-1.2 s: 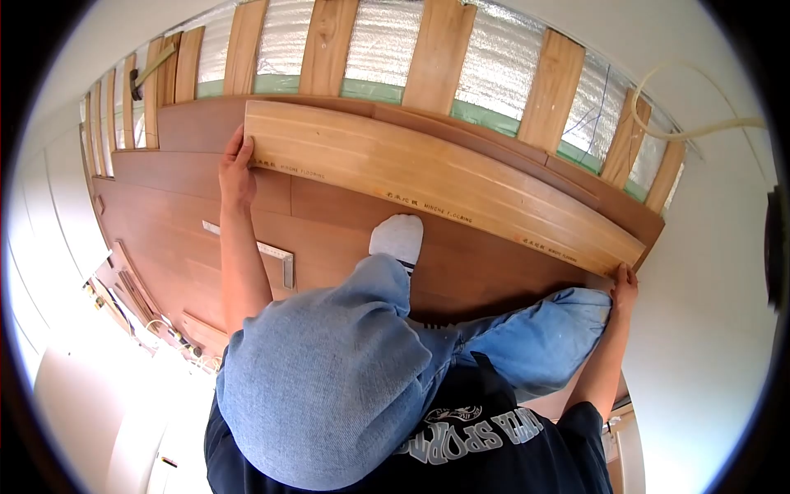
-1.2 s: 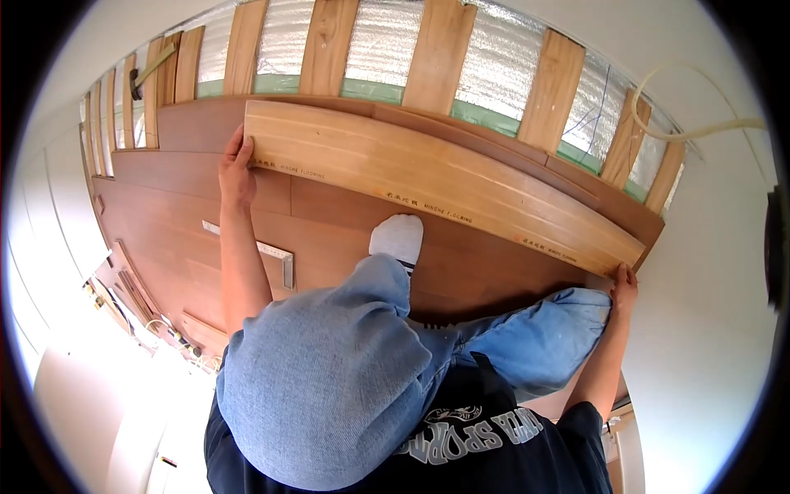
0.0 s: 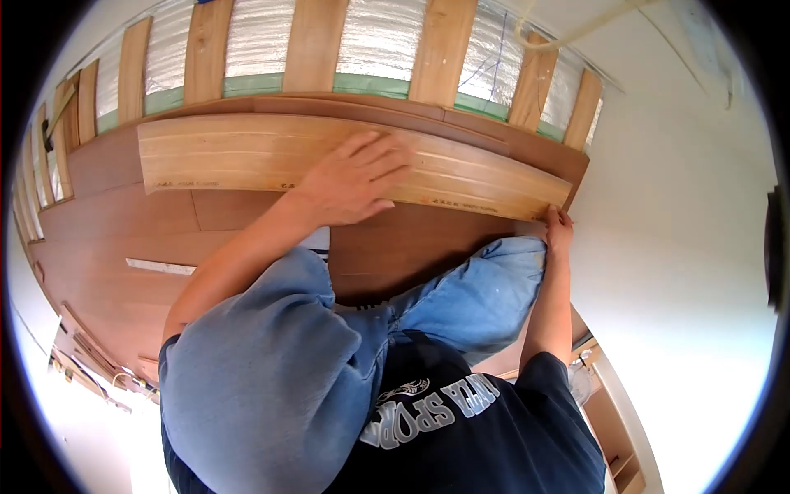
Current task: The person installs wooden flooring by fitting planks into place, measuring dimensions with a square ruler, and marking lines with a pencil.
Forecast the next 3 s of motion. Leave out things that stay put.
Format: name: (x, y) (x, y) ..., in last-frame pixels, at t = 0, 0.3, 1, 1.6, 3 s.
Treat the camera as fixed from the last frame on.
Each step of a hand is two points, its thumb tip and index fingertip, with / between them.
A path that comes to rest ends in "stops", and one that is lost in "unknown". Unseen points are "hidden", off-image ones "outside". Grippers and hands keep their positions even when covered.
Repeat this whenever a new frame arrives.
wooden floor plank: (364, 161) (348, 155) (331, 151) (352, 158) (388, 143)
red pencil: hidden (563, 197) (285, 98) (452, 130) (530, 270)
left hand: (388, 202)/(408, 166) (387, 201)/(408, 164) (392, 193)/(407, 157) (390, 202)/(411, 169) (439, 134)/(400, 112)
right hand: (550, 203)/(551, 206) (547, 189)/(578, 189) (271, 100)/(280, 99) (443, 129)/(449, 131) (518, 273)/(522, 263)

